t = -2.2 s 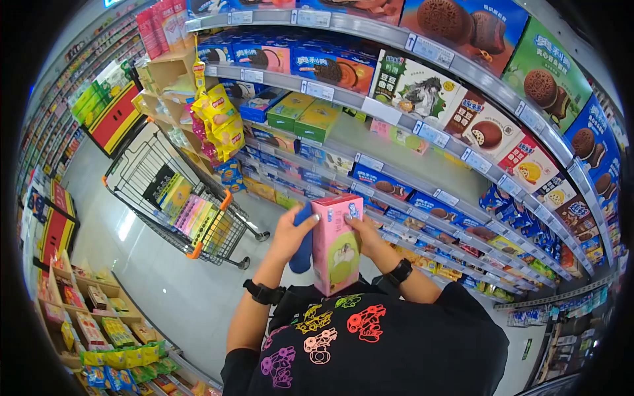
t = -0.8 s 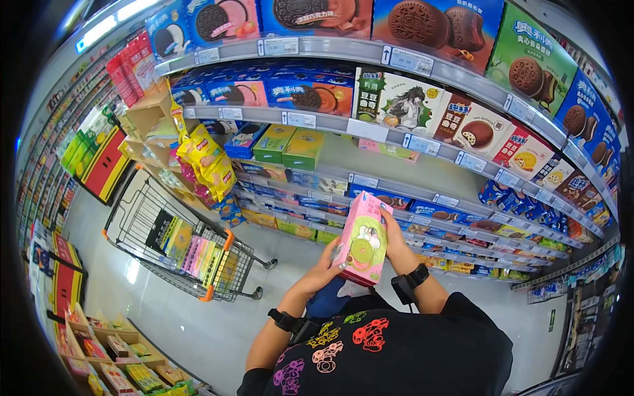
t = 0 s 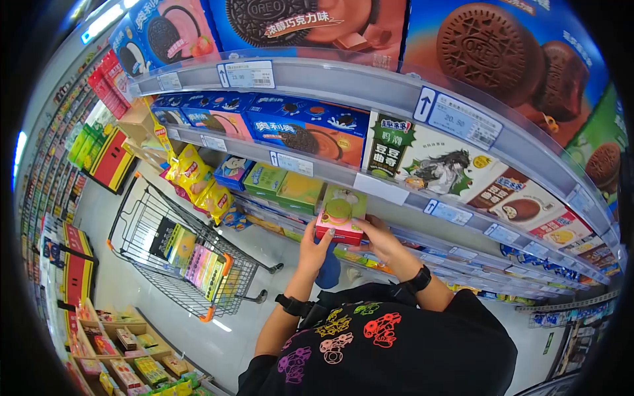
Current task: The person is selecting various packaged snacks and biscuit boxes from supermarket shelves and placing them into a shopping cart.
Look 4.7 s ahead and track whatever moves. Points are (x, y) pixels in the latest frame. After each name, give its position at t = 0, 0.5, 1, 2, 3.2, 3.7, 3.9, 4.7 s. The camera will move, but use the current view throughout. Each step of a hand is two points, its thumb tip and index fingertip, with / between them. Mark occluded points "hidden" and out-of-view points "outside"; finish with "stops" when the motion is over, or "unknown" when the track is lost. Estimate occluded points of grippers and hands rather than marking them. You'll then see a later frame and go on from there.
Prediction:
pink Oreo box: (342, 214) (336, 202) (334, 197) (334, 197) (334, 197) (334, 197) hidden hidden
blue cloth: (328, 267) (340, 248) (333, 254) (249, 364) (171, 282) (222, 270) (225, 274) (212, 267)
green and yellow Oreo box: hidden hidden hidden (191, 332) hidden (209, 282) (213, 282) (203, 280)
left hand: (332, 230)/(325, 217) (328, 213)/(328, 211) (332, 224)/(327, 224) (235, 357)/(223, 350) (164, 286)/(161, 285) (205, 293)/(209, 294) (211, 294)/(216, 296) (202, 285)/(211, 290)
right hand: (356, 220)/(355, 214) (358, 218)/(354, 207) (371, 207)/(368, 203) (250, 366)/(249, 361) (165, 271)/(161, 273) (211, 265)/(216, 262) (213, 269)/(220, 260) (202, 262)/(208, 259)

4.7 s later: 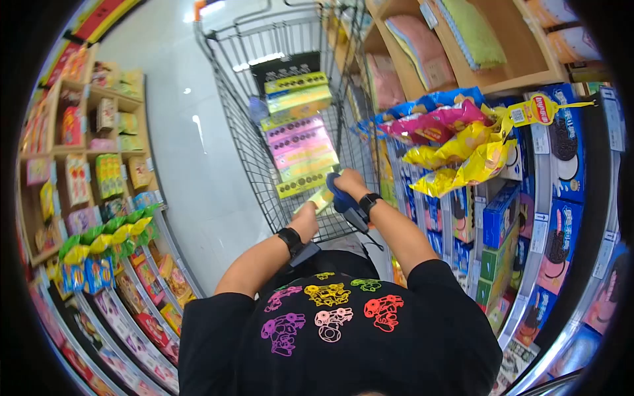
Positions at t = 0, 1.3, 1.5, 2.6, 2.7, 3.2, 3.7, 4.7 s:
blue cloth: (343, 198) outside outside outside outside (290, 372) (297, 386) outside
green and yellow Oreo box: (319, 201) (244, 372) outside outside outside outside outside outside
left hand: (314, 207)/(311, 212) (242, 374)/(242, 347) outside/(251, 392) outside outside outside (255, 395)/(207, 392) (364, 392)/(342, 389)
right hand: (336, 179)/(343, 179) outside outside outside outside (294, 368)/(266, 362) outside/(268, 369) outside

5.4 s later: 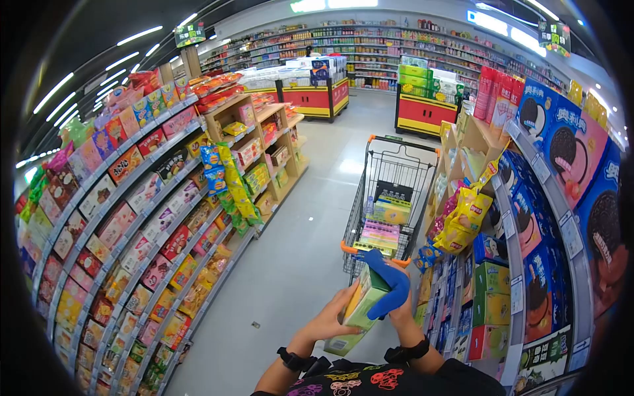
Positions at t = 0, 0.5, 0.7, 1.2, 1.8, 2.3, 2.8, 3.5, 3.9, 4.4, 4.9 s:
blue cloth: (389, 284) (389, 299) (378, 292) (424, 312) (351, 317) (325, 328) (348, 361) (379, 327) (377, 327) (386, 337) (411, 321)
green and yellow Oreo box: (358, 309) (356, 325) (350, 327) (261, 338) (212, 302) (298, 288) (344, 315) (338, 329) (333, 345) (352, 338) (388, 310)
left hand: (360, 331)/(358, 280) (357, 350)/(347, 301) (350, 351)/(339, 303) (302, 329)/(307, 288) (224, 295)/(226, 265) (278, 323)/(293, 281) (327, 353)/(338, 294) (324, 351)/(330, 304) (320, 363)/(346, 322) (345, 331)/(357, 329) (379, 309)/(389, 296)
right hand: (377, 298)/(388, 267) (390, 304)/(381, 279) (379, 301)/(369, 289) (418, 323)/(400, 286) (372, 323)/(368, 304) (325, 311)/(314, 305) (364, 341)/(350, 334) (382, 332)/(382, 316) (383, 328)/(385, 313) (389, 333)/(386, 328) (413, 322)/(411, 316)

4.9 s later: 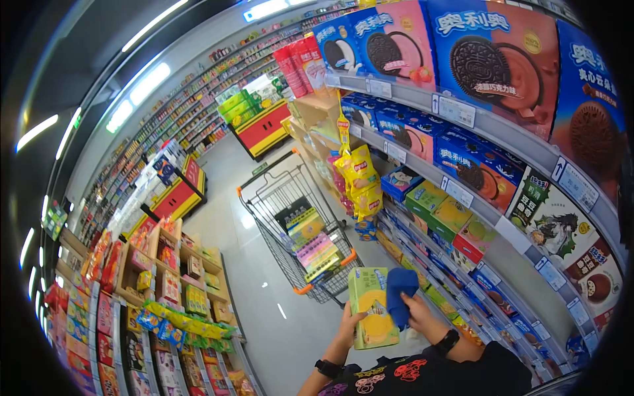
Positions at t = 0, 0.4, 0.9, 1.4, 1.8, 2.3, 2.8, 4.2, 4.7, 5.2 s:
blue cloth: (400, 294) (411, 263) (385, 291) (352, 299) (410, 332) (524, 320) (508, 307) (315, 277) (340, 250) (349, 253)
green and yellow Oreo box: (374, 307) (384, 284) (357, 296) (324, 299) (387, 308) (507, 295) (501, 274) stops
blue and lime Oreo box: hidden hidden hidden hidden hidden hidden hidden (295, 265) (305, 257) (316, 261)
left hand: (366, 315)/(364, 298) (369, 279)/(379, 277) (349, 285)/(361, 287) (311, 288)/(322, 288) (383, 300)/(389, 294) (489, 304)/(491, 285) (481, 267)/(488, 271) (299, 285)/(303, 285) (307, 265)/(307, 273) (312, 273)/(312, 278)
right hand: (402, 294)/(396, 291) (414, 259)/(400, 260) (386, 286)/(372, 284) (343, 300)/(338, 294) (384, 334)/(402, 317) (515, 312)/(510, 307) (506, 308)/(505, 298) (318, 288)/(320, 281) (337, 253)/(340, 254) (343, 256)/(347, 258)

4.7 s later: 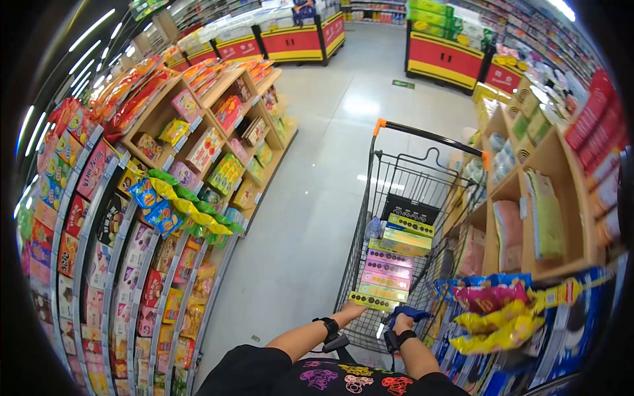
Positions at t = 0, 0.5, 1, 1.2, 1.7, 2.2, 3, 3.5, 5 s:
blue cloth: (406, 316) (408, 313) (408, 310) (411, 310) hidden hidden outside outside outside
blue and lime Oreo box: (373, 301) (377, 296) (379, 297) (382, 299) (380, 293) outside outside outside outside
left hand: (366, 308)/(357, 305) (361, 300)/(356, 299) (367, 298)/(357, 297) (374, 302)/(356, 297) (376, 314)/(364, 294) outside outside outside outside
right hand: (402, 316)/(402, 316) (401, 311)/(401, 313) (401, 305)/(398, 306) (403, 306)/(399, 308) (397, 297)/(391, 294) outside outside outside outside

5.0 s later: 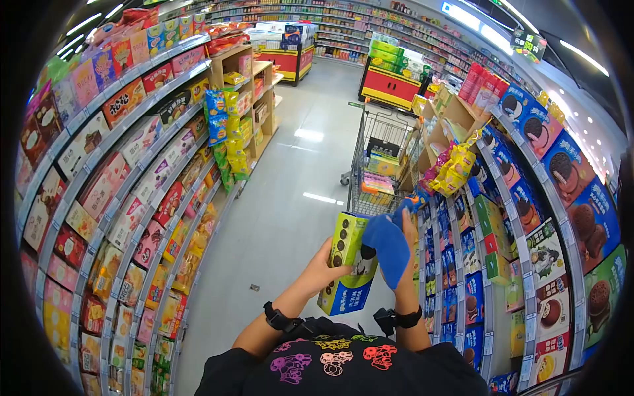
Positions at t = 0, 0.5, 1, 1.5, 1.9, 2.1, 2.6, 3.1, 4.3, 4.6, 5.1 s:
blue cloth: (389, 244) (370, 254) (371, 270) (399, 234) (386, 258) (417, 239) (398, 275) (426, 279) (473, 224) (453, 204) (451, 206)
blue and lime Oreo box: (349, 265) (348, 249) (334, 230) (364, 266) (361, 255) (384, 278) (382, 256) (417, 253) (450, 224) (436, 192) (438, 188)
left hand: (352, 268)/(346, 238) (350, 261)/(338, 226) (335, 233)/(313, 202) (363, 272)/(349, 229) (357, 258)/(344, 222) (381, 286)/(378, 248) (380, 257)/(375, 224) (423, 247)/(419, 227) (453, 221)/(448, 215) (441, 186)/(435, 173) (437, 181)/(440, 178)
right hand: (375, 248)/(385, 222) (360, 267)/(376, 229) (357, 280)/(361, 252) (381, 250)/(381, 239) (370, 269)/(369, 251) (410, 251)/(394, 245) (387, 276)/(378, 267) (424, 268)/(409, 262) (460, 226)/(459, 220) (440, 205)/(438, 202) (455, 203)/(446, 201)

